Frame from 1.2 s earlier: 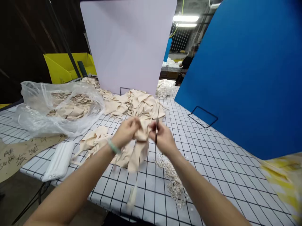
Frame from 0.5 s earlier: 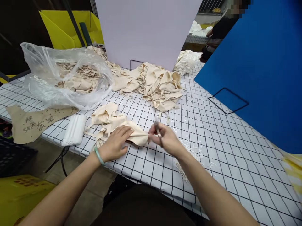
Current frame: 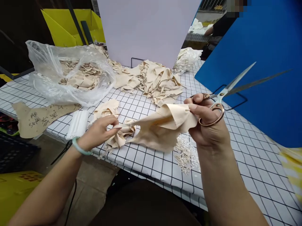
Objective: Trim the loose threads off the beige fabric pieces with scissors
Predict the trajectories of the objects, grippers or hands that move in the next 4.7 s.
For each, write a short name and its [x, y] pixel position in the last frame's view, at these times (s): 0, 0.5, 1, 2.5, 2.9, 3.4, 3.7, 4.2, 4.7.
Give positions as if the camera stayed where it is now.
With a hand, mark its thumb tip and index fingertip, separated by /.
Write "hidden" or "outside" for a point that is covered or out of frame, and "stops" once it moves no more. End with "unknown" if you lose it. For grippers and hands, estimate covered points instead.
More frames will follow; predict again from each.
metal scissors with copper handles: [221, 96] [168, 124] [153, 129] [178, 135] [171, 135] [169, 145] [171, 151] [171, 153] [174, 155]
beige fabric piece with straps: [163, 126] [145, 133] [146, 145] [153, 155] [153, 150] [159, 152] [162, 154] [163, 154] [152, 142]
left hand: [123, 127]/[119, 131] [137, 144]/[137, 151] [146, 152]/[147, 152] [158, 133]/[162, 140] [157, 134]/[160, 142] [161, 137]/[165, 147] [163, 141]/[166, 153] [166, 145]/[170, 155] [170, 147]/[176, 157]
right hand: [187, 105]/[197, 102] [153, 132]/[156, 124] [149, 142]/[153, 140] [163, 139]/[165, 140] [157, 140]/[160, 140] [159, 153]/[164, 152] [161, 160]/[176, 163] [162, 160]/[178, 165] [165, 160]/[180, 168]

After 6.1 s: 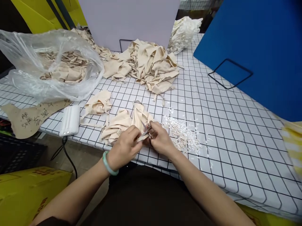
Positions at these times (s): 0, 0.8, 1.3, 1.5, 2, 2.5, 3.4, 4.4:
metal scissors with copper handles: [149, 131] [158, 149] [160, 145] [160, 146] [160, 146] [165, 147] [153, 139] [146, 96]
beige fabric piece with straps: [141, 121] [145, 121] [151, 123] [151, 122] [152, 121] [153, 122] [145, 125] hidden
beige fabric piece with straps: [116, 126] [116, 126] [116, 126] [116, 126] [116, 126] [116, 126] [116, 126] [129, 118]
left hand: [143, 139]/[142, 141] [151, 131]/[156, 143] [153, 138]/[157, 149] [153, 138]/[157, 149] [155, 140]/[159, 151] [162, 142]/[166, 152] [145, 138]/[148, 141] [109, 127]/[114, 124]
right hand: [147, 137]/[147, 133] [145, 148]/[147, 146] [149, 154]/[164, 156] [150, 153]/[165, 157] [149, 153]/[166, 158] [154, 152]/[171, 161] [153, 142]/[153, 140] [144, 106]/[145, 104]

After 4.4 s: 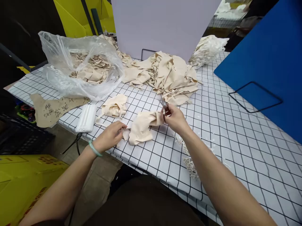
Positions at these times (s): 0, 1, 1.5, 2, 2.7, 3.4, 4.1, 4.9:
metal scissors with copper handles: [165, 107] [172, 122] [158, 127] [164, 135] [162, 137] [174, 160] [174, 165] [180, 167]
beige fabric piece with straps: [143, 126] [145, 121] [141, 132] [147, 134] [147, 138] [158, 140] stops
left hand: [123, 131]/[128, 129] [135, 145]/[134, 147] [141, 156]/[139, 154] [153, 150]/[151, 156] [151, 152]/[155, 157] [159, 145]/[162, 154] [169, 156]/[167, 168] [179, 161]/[182, 170]
right hand: [161, 117]/[162, 115] [161, 127]/[165, 125] [146, 133]/[151, 130] [156, 140]/[155, 133] [151, 142]/[153, 136] [157, 162]/[161, 158] [162, 175]/[181, 181] [171, 172]/[187, 184]

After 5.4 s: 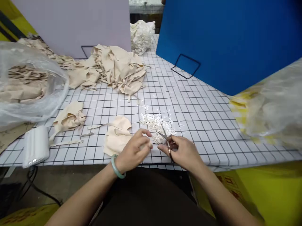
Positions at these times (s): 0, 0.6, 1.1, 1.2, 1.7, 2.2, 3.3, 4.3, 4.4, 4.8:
metal scissors with copper handles: [168, 139] [141, 129] [123, 141] [113, 145] [110, 151] [116, 137] [128, 148] [131, 152] [133, 152] [157, 147]
beige fabric piece with straps: [118, 135] [116, 142] [103, 145] [98, 148] [103, 149] [97, 145] [113, 151] [107, 145] [108, 144] [121, 143]
left hand: [150, 144]/[150, 151] [108, 124]/[108, 127] [74, 156]/[71, 159] [70, 162]/[67, 164] [89, 171]/[87, 175] [103, 152]/[112, 152] [107, 147]/[117, 155] [119, 150]/[128, 160] [122, 149]/[130, 159] [149, 141]/[151, 153]
right hand: [158, 145]/[172, 149] [130, 138]/[135, 130] [112, 149]/[116, 141] [107, 151]/[109, 143] [113, 155]/[107, 151] [108, 141]/[105, 136] [118, 163]/[131, 156] [119, 165]/[139, 164] [122, 163]/[142, 164] [149, 150]/[165, 160]

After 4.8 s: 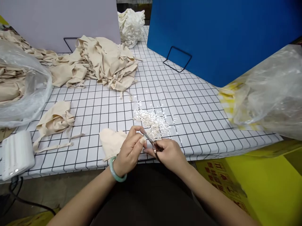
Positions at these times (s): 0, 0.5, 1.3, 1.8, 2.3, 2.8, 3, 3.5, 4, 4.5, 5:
metal scissors with copper handles: [152, 143] [122, 152] [106, 89] [116, 112] [107, 117] [92, 126] [99, 112] [97, 133] [122, 136] [133, 146] [131, 147]
beige fabric piece with straps: [114, 143] [115, 152] hidden hidden hidden hidden hidden hidden hidden hidden hidden
beige fabric piece with straps: [56, 119] [56, 119] [49, 127] [103, 121] [101, 123] [88, 134] [89, 142] [93, 140] [105, 137] [103, 134] [104, 134]
left hand: [143, 138]/[146, 149] [114, 155]/[115, 145] [74, 110]/[72, 106] [71, 126]/[75, 120] [93, 117]/[92, 119] [71, 141]/[85, 150] [68, 144]/[79, 154] [74, 143]/[89, 148] [92, 140]/[106, 144] [113, 143]/[122, 149] [116, 145]/[125, 149]
right hand: [143, 147]/[161, 155] [126, 158]/[123, 152] [99, 97]/[111, 95] [112, 120]/[117, 116] [99, 126]/[106, 117] [84, 139]/[88, 128] [84, 134]/[90, 125] [82, 152]/[94, 136] [110, 152]/[119, 141] [124, 160]/[142, 156] [121, 160]/[141, 157]

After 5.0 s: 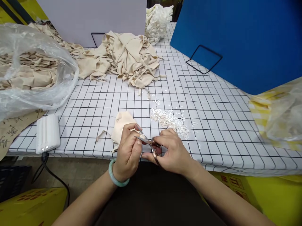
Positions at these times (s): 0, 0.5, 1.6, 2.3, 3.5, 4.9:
metal scissors with copper handles: [151, 143] [157, 141] [157, 128] [141, 124] [145, 139] [165, 142]
beige fabric piece with straps: [123, 127] [125, 129] [119, 123] [128, 127] [138, 136] [136, 128]
left hand: [139, 138]/[147, 144] [149, 136]/[155, 144] [94, 107]/[95, 109] [124, 128]/[129, 132] [131, 135]/[139, 144] [159, 136]/[163, 145]
right hand: [141, 154]/[159, 154] [149, 150]/[166, 155] [149, 135]/[155, 132] [132, 126]/[133, 120] [135, 152]/[149, 147] [156, 143]/[172, 153]

